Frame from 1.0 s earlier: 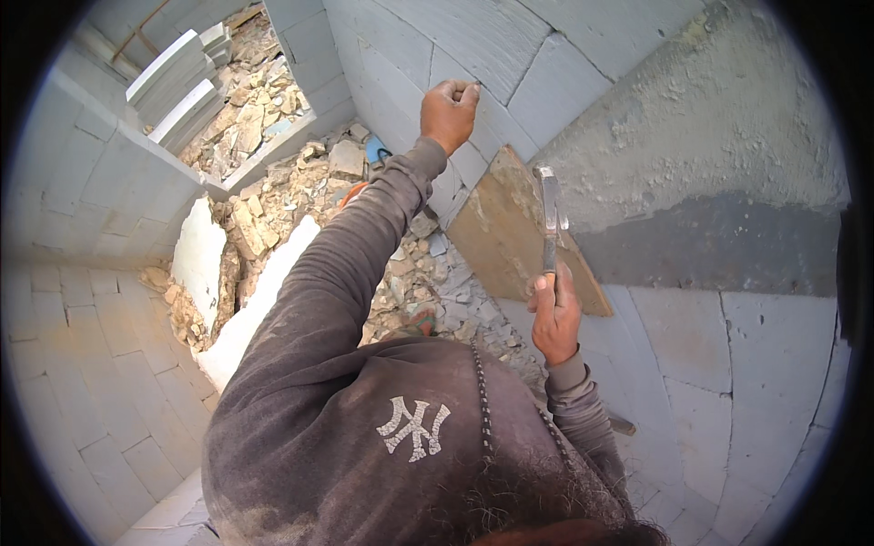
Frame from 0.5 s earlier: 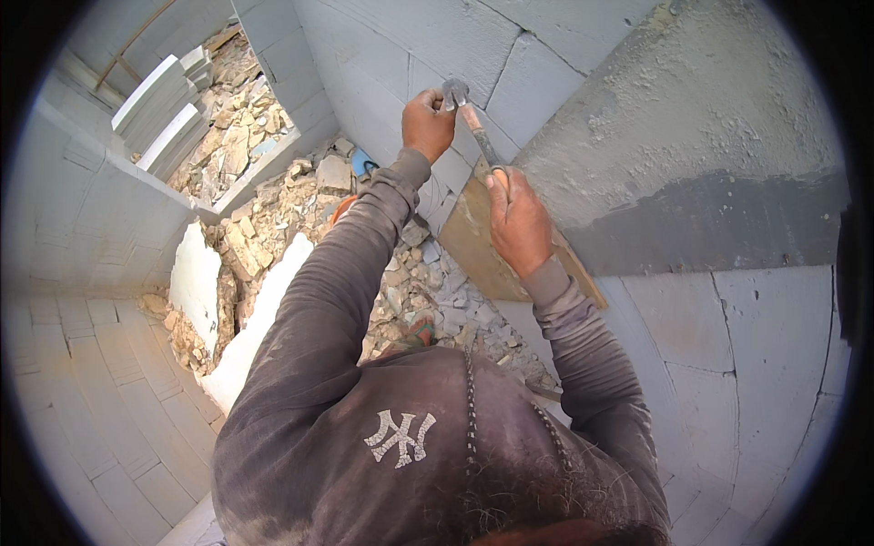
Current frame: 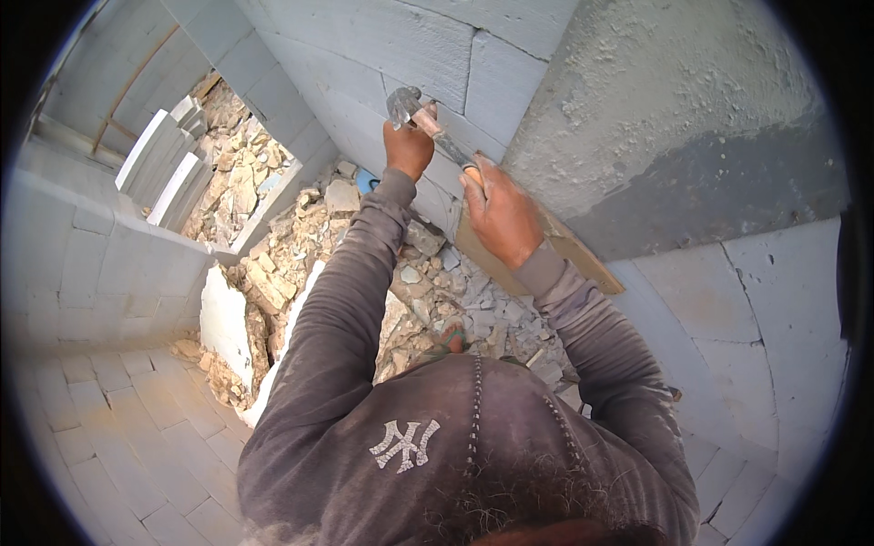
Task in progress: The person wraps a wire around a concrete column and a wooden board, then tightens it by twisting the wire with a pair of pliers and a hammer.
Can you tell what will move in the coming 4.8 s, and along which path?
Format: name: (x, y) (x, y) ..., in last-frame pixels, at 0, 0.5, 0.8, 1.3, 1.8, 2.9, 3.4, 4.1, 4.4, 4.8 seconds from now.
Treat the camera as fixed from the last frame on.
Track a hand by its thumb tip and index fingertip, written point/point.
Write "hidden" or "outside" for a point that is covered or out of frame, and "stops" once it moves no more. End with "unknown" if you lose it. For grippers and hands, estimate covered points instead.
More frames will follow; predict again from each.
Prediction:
claw hammer: (442, 141) (449, 140) (451, 141) (461, 140) (450, 144) (450, 138) (461, 134) (661, 433) (647, 411) (639, 397)
long wooden stick: (673, 394) (673, 394) (673, 394) (673, 394) (673, 394) (673, 394) (673, 394) (673, 394) (643, 400) (621, 395)
left hand: (433, 109)/(432, 107) (438, 126)/(428, 118) (434, 129)/(423, 124) (436, 126)/(420, 120) (430, 127)/(410, 121) (430, 124)/(407, 118) (430, 121)/(407, 115) (464, 192)/(469, 190) (486, 226)/(490, 223) (498, 255)/(494, 254)
right hand: (467, 181)/(480, 166) (473, 182)/(486, 164) (472, 183)/(486, 164) (478, 178)/(492, 166) (466, 180)/(483, 165) (466, 170)/(484, 175) (474, 166)/(487, 170) (659, 422)/(653, 422) (655, 403)/(648, 396) (645, 385)/(634, 385)

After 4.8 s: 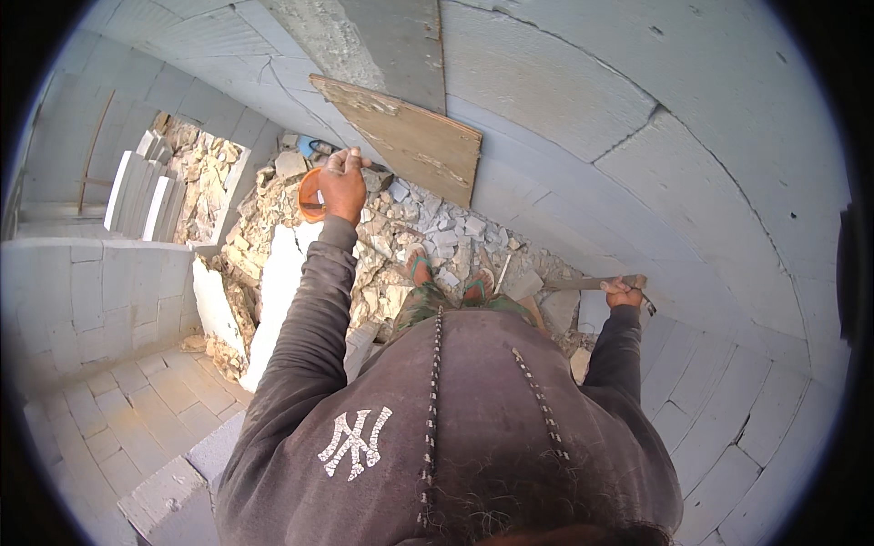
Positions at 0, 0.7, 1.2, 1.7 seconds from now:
claw hammer: (632, 291) (613, 276) (465, 221) (385, 139)
long wooden stick: (590, 284) (483, 281) (422, 209) (361, 119)
left hand: (356, 151)/(360, 154) (447, 197)/(449, 191) (447, 233)/(448, 200) (444, 183)/(429, 165)
right hand: (636, 276)/(622, 277) (614, 267)/(580, 264) (444, 200)/(425, 197) (332, 121)/(322, 98)

